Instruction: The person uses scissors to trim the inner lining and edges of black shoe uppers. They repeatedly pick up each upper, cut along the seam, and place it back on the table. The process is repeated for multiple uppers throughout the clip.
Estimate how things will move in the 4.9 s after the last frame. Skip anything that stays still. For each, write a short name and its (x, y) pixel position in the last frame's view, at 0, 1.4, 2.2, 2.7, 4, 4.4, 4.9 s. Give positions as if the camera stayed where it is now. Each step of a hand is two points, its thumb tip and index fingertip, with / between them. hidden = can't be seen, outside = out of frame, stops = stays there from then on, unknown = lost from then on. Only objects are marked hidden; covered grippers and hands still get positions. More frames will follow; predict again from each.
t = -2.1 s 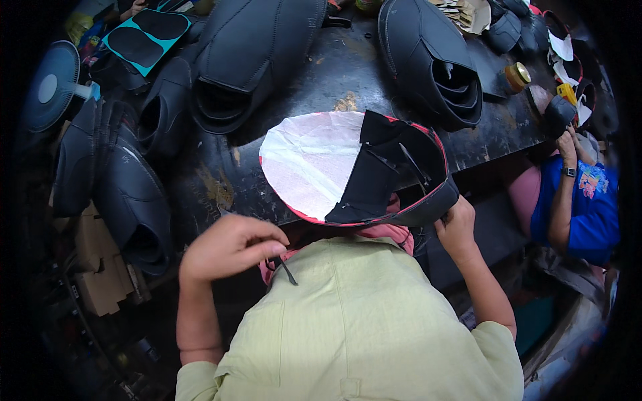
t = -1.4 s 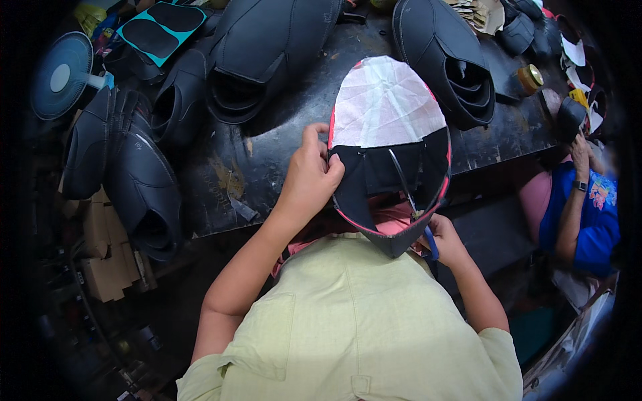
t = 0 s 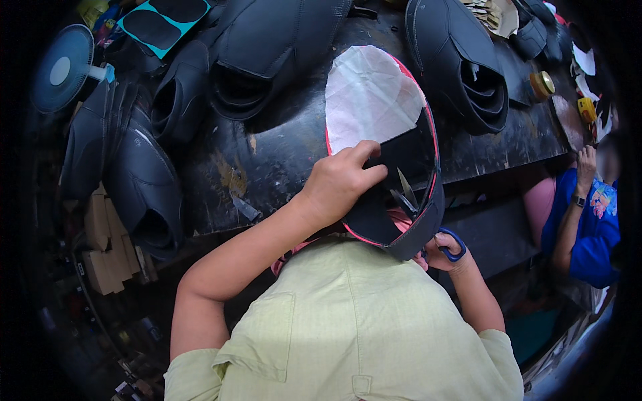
blue-handled scissors: (413, 209) (405, 200) (406, 201) (412, 203) (470, 235) (461, 203) (454, 184)
black shoe upper with white lining: (385, 150) (379, 153) (380, 153) (401, 148) (377, 173) (379, 174) (382, 175)
left hand: (368, 178)/(376, 173) (363, 180)/(373, 176) (361, 181)/(370, 175) (299, 194)/(310, 171) (334, 213)/(344, 207) unknown
right hand: (440, 238)/(418, 253) (430, 225)/(419, 242) (421, 220)/(410, 227) (435, 223)/(417, 233) (471, 251)/(469, 257) (452, 226)/(466, 228) (450, 205)/(467, 202)

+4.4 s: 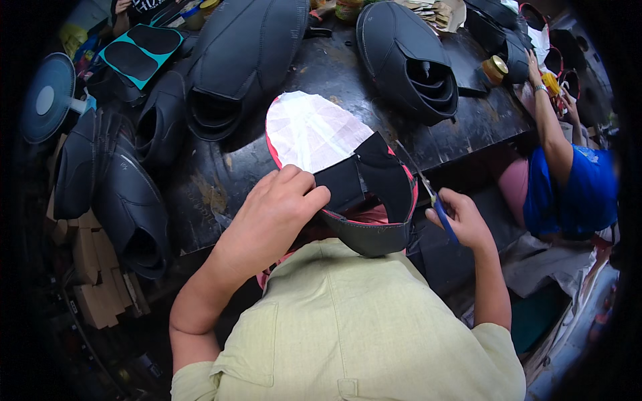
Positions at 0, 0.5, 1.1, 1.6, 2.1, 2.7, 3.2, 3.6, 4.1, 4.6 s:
blue-handled scissors: (430, 192) (421, 176) (411, 190) (430, 218) (438, 214) (445, 208) (408, 173) (412, 177) (431, 182) (412, 179)
black shoe upper with white lining: (344, 172) (347, 172) (336, 152) (361, 175) (361, 176) (367, 175) (377, 184) (378, 190) (321, 138) (312, 145)
right hand: (425, 214)/(440, 215) (420, 196)/(437, 191) (398, 218)/(394, 209) (415, 243)/(396, 222) (421, 235)/(414, 225) (443, 232)/(437, 227) (437, 219)/(425, 203) (439, 209)/(425, 184) (425, 201)/(435, 204) (412, 200)/(430, 196)

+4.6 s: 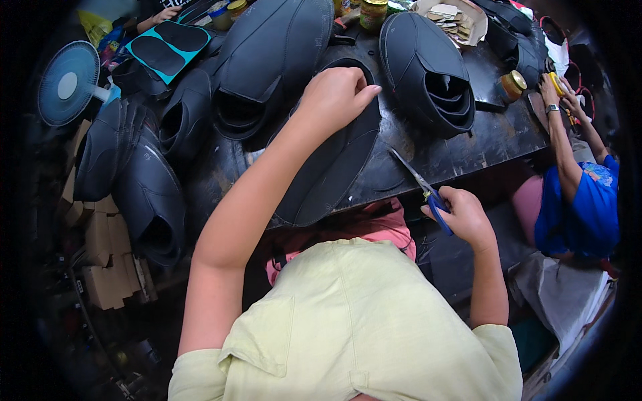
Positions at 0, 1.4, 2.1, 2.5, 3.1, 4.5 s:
blue-handled scissors: (426, 189) (405, 209) (407, 205) (414, 218) (405, 198) (416, 189)
black shoe upper with white lining: (331, 150) (432, 57) (428, 57) (428, 56) (412, 46) (412, 46)
black shoe upper with white lining: (271, 60) (271, 60) (271, 60) (271, 60) (268, 58) (311, 176)
left hand: (375, 90)/(357, 89) (425, 136)/(436, 125) (450, 148)/(457, 124) (467, 148)/(465, 147) (329, 18)/outside (337, 112)/(364, 95)
right hand: (425, 210)/(442, 208) (408, 227)/(423, 222) (404, 223)/(425, 218) (408, 220)/(415, 210) (404, 220)/(423, 216) (413, 204)/(407, 207)

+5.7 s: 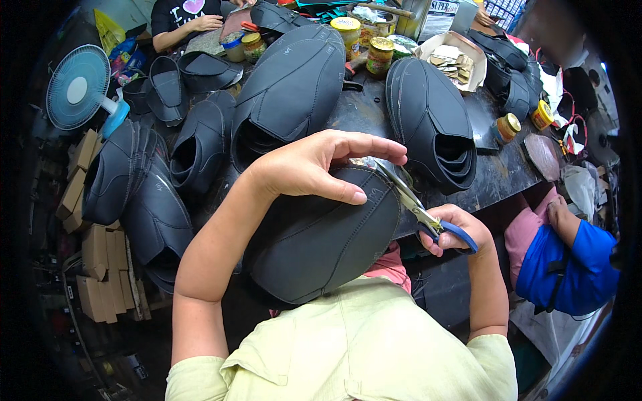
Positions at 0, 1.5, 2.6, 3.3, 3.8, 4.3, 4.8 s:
blue-handled scissors: (426, 219) (435, 182) (432, 110) (471, 127) (462, 167) (434, 205) (435, 203)
black shoe upper with white lining: (323, 231) (344, 177) (344, 177) (344, 177) (344, 177) (344, 177) (350, 180)
black shoe upper with white lining: (201, 143) (126, 143) (286, 150) (170, 68) (208, 138) stops
left hand: (368, 206)/(402, 152) (52, 163)/(55, 151) (121, 111)/(165, 59) (108, 147)/(92, 100) (192, 173)/(194, 160) (325, 253)/(327, 223) (348, 257)/(348, 244)
right hand: (438, 248)/(431, 243) (411, 219)/(427, 203) (384, 153)/(387, 136) (429, 148)/(430, 134) (427, 196)/(433, 183) (410, 232)/(416, 226) (412, 223)/(418, 218)

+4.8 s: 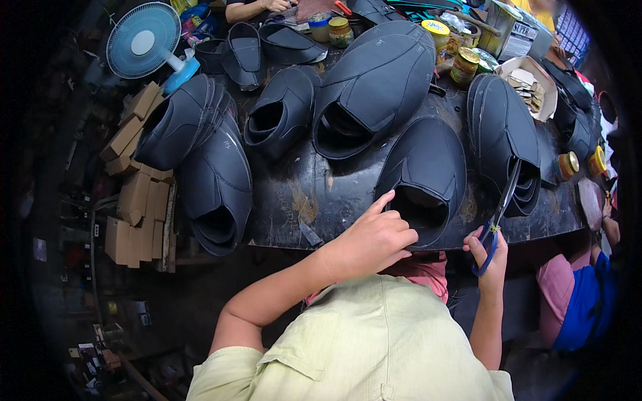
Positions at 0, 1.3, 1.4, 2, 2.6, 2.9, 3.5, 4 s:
blue-handled scissors: (495, 223) (485, 205) (484, 204) (480, 200) (482, 199) (483, 198) (481, 198) (501, 228)
black shoe upper with white lining: (421, 180) (422, 182) (422, 182) (422, 182) (422, 182) (422, 182) (422, 182) (418, 147)
left hand: (406, 256)/(410, 242) (288, 134)/(271, 106) (291, 126)/(268, 96) (403, 365)/(432, 351) outside outside (406, 258)/(420, 211) (298, 135)/(336, 135)
right hand: (469, 237)/(476, 234) (458, 213)/(465, 212) (457, 212)/(464, 212) (455, 206)/(462, 210) (457, 205)/(463, 206) (458, 204)/(463, 206) (458, 203)/(464, 207) (480, 230)/(483, 223)

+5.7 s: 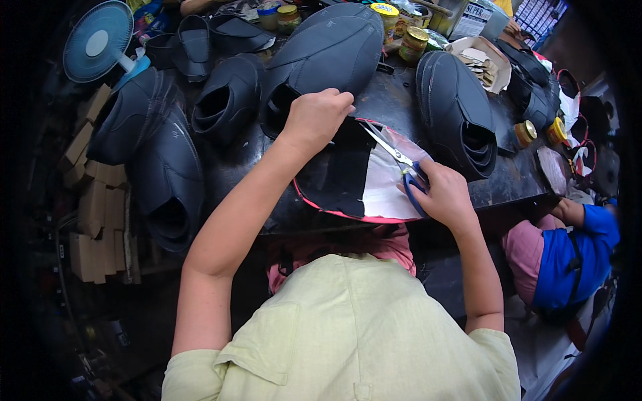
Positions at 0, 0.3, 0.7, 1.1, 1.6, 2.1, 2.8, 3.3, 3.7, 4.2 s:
blue-handled scissors: (403, 160) (393, 151) (415, 174) (401, 221) (391, 228) (438, 219) (418, 200) (425, 172) (415, 233) (411, 228)
black shoe upper with white lining: (363, 172) (363, 176) (364, 171) (367, 162) (371, 159) (356, 142) (363, 183) (367, 167) (375, 171) (371, 172)
left hand: (351, 107)/(342, 107) (357, 106)/(345, 106) (295, 132)/(294, 130) (289, 119)/(306, 118) (296, 113)/(310, 107) (256, 94)/(278, 90) (303, 208)/(320, 193) (344, 208)/(348, 176) (381, 194)/(368, 183) (375, 186)/(372, 183)
right hand: (412, 186)/(426, 180) (400, 174)/(414, 163) (408, 197)/(432, 196) (407, 241)/(423, 231) (388, 259)/(399, 250) (439, 255)/(425, 242) (395, 216)/(403, 218) (406, 187)/(417, 190) (420, 243)/(410, 266) (421, 233)/(411, 260)

